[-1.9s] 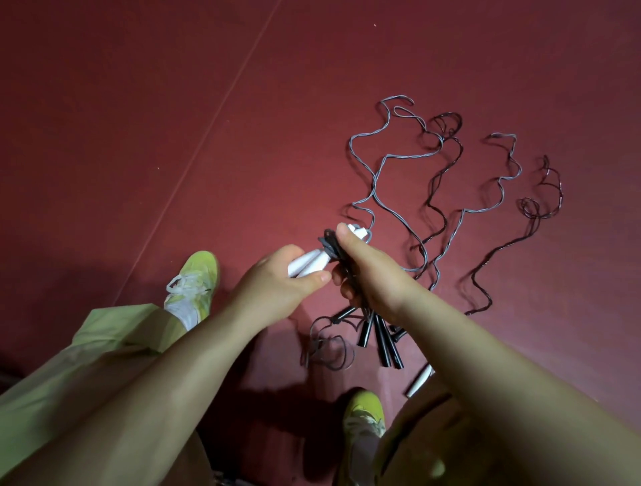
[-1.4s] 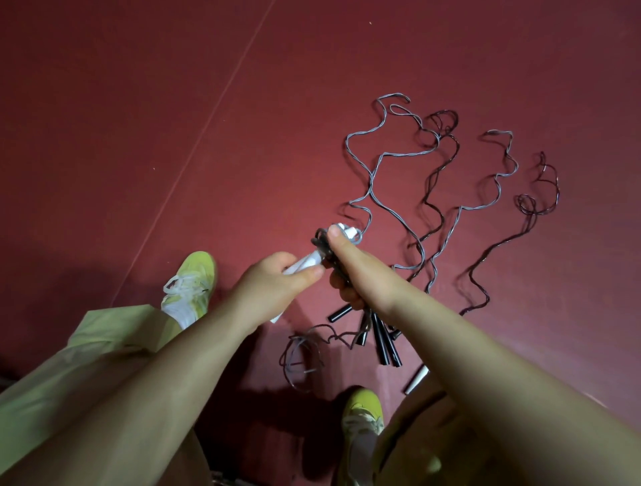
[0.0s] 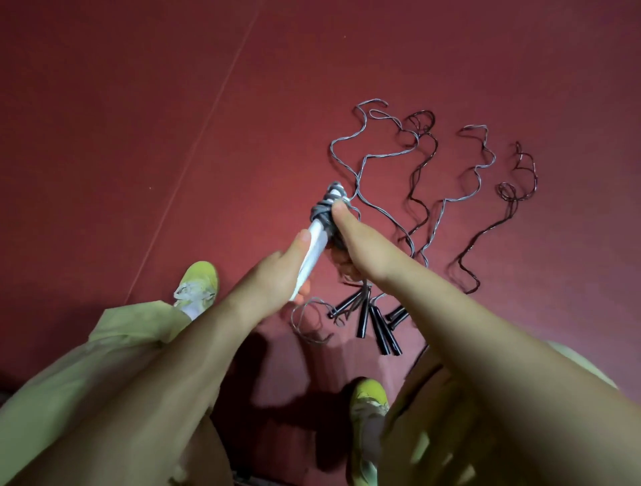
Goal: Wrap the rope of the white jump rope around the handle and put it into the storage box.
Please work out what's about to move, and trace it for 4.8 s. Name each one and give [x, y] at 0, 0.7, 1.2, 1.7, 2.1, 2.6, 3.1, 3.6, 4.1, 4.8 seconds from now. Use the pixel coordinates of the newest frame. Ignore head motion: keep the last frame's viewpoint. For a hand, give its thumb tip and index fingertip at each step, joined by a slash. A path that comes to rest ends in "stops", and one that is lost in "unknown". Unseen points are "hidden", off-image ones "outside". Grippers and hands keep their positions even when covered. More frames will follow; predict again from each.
white-handled jump rope with gray cord: [320, 228] [608, 370] hidden hidden hidden hidden hidden hidden hidden hidden
left hand: [310, 222]/[315, 274] [554, 413]/[464, 357] unknown
right hand: [328, 198]/[338, 239] outside/[628, 352] unknown

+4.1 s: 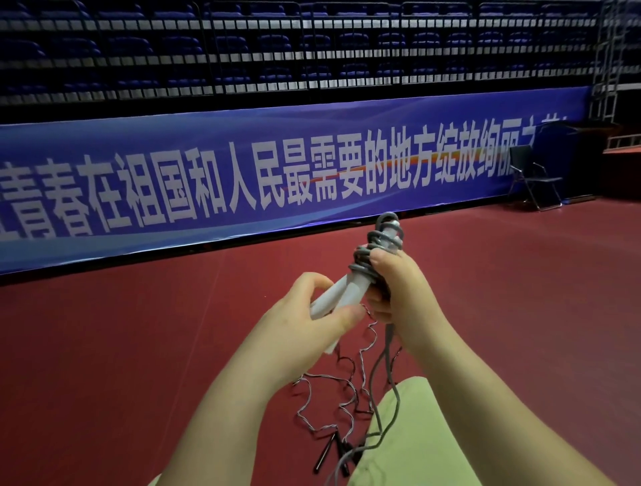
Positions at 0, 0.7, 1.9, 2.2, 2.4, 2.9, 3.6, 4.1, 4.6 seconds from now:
white-handled jump rope with gray cord: [363, 275] [353, 278] [380, 293] [375, 293] [355, 290] [339, 291] [333, 297] [339, 303] [370, 297]
left hand: [361, 301]/[346, 291] [334, 269]/[383, 332] [369, 299]/[428, 341] [353, 285]/[424, 344] [333, 283]/[381, 339] [322, 277]/[351, 327] [325, 300]/[310, 334] [350, 319]/[309, 320] [329, 293]/[387, 346]
right hand: [357, 252]/[359, 265] [368, 250]/[340, 248] [387, 263]/[340, 264] [391, 254]/[331, 258] [363, 247]/[328, 274] [360, 256]/[338, 290] [350, 282]/[334, 299] [341, 284]/[335, 283] [386, 278]/[362, 264]

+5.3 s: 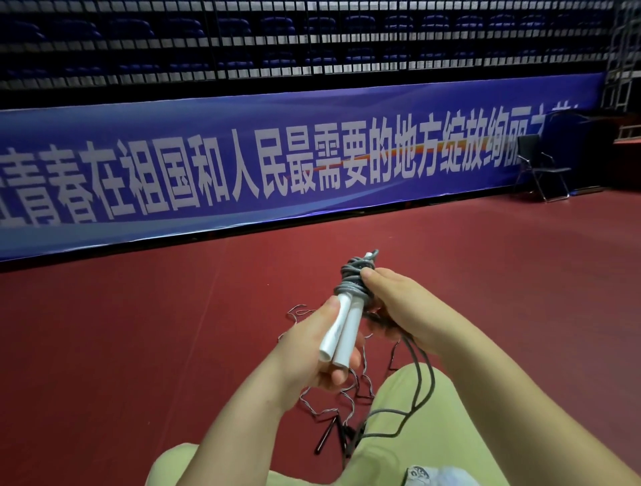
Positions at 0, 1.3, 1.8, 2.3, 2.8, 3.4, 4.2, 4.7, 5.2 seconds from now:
white-handled jump rope with gray cord: [352, 295] [391, 287] [367, 283] [365, 288] [391, 288] [374, 275] [361, 276] [370, 274] [365, 277]
left hand: [338, 293]/[364, 337] [364, 290]/[433, 342] [361, 290]/[380, 333] [362, 303]/[340, 324] [348, 291]/[393, 331] [346, 268]/[405, 322] [362, 282]/[355, 307] [382, 310]/[365, 301] [329, 276]/[416, 336]
right hand: [355, 264]/[352, 288] [387, 270]/[351, 250] [383, 252]/[360, 261] [359, 261]/[359, 301] [406, 270]/[353, 255] [383, 246]/[355, 258] [364, 247]/[363, 249] [378, 244]/[361, 249] [376, 245]/[348, 251]

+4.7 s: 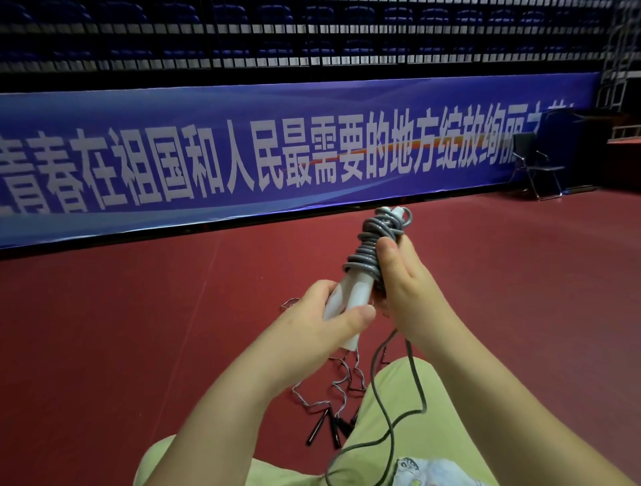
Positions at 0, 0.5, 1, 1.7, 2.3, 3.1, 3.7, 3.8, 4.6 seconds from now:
white-handled jump rope with gray cord: [365, 267] [359, 270] [363, 272] [363, 290] [376, 304] [352, 297] [360, 283] [365, 281] [359, 281]
left hand: [376, 303]/[359, 294] [323, 268]/[410, 329] [327, 265]/[389, 332] [352, 295]/[339, 312] [371, 293]/[444, 352] [348, 291]/[359, 330] [375, 297]/[354, 300] [379, 297]/[364, 300] [342, 271]/[385, 301]
right hand: [374, 237]/[356, 241] [371, 237]/[343, 243] [390, 241]/[343, 277] [352, 272]/[373, 318] [375, 292]/[339, 294] [345, 273]/[350, 288] [360, 252]/[357, 265] [365, 251]/[361, 263] [368, 243]/[357, 279]

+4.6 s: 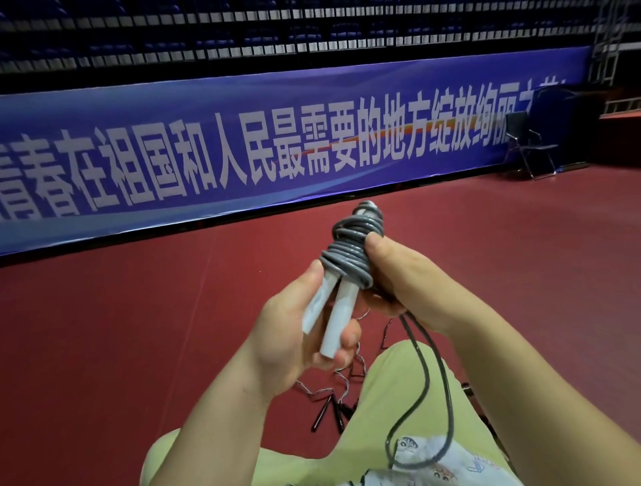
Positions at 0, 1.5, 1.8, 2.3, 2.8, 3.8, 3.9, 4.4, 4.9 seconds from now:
white-handled jump rope with gray cord: [348, 265] [368, 289] [355, 293] [347, 296] [335, 288] [338, 308] [335, 306] [302, 284] [313, 289]
left hand: [329, 255]/[375, 283] [363, 304]/[380, 327] [340, 277]/[406, 350] [340, 279]/[361, 328] [337, 285]/[335, 320] [367, 329]/[349, 253] [361, 327]/[354, 264] [323, 299]/[307, 254] [338, 297]/[317, 261]
right hand: [354, 225]/[345, 263] [369, 272]/[334, 233] [356, 265]/[322, 233] [345, 259]/[344, 269] [344, 261]/[341, 277] [329, 278]/[318, 274] [328, 290]/[321, 279] [361, 276]/[359, 242] [375, 269]/[381, 201]

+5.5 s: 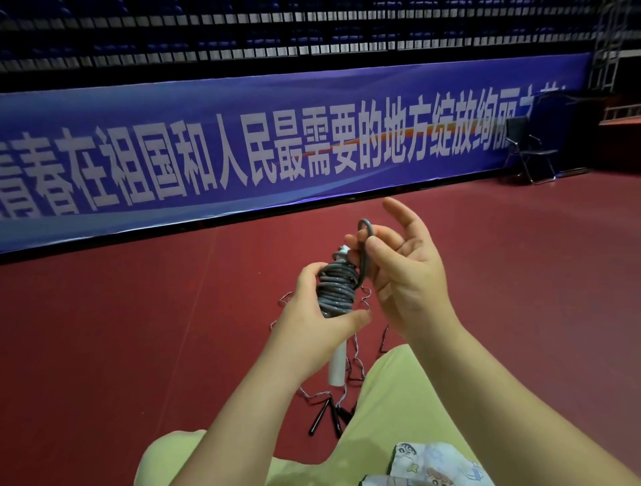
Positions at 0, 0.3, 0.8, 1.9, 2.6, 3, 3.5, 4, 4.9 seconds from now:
white-handled jump rope with gray cord: [337, 299] [342, 292] [325, 287] [328, 276] [325, 269] [329, 260] [336, 261] [339, 262] [348, 269]
left hand: [371, 310]/[343, 264] [341, 284]/[348, 253] [343, 293]/[346, 261] [343, 282]/[330, 223] [337, 271]/[344, 210] [342, 243]/[351, 199] [353, 241]/[367, 195] [364, 245]/[369, 194] [366, 261]/[377, 212]
right hand: [361, 240]/[378, 202] [362, 232]/[377, 195] [353, 229]/[368, 185] [342, 246]/[350, 212] [337, 232]/[319, 198] [338, 218]/[328, 197] [360, 220]/[335, 189] [358, 219]/[342, 200] [374, 223]/[362, 213]

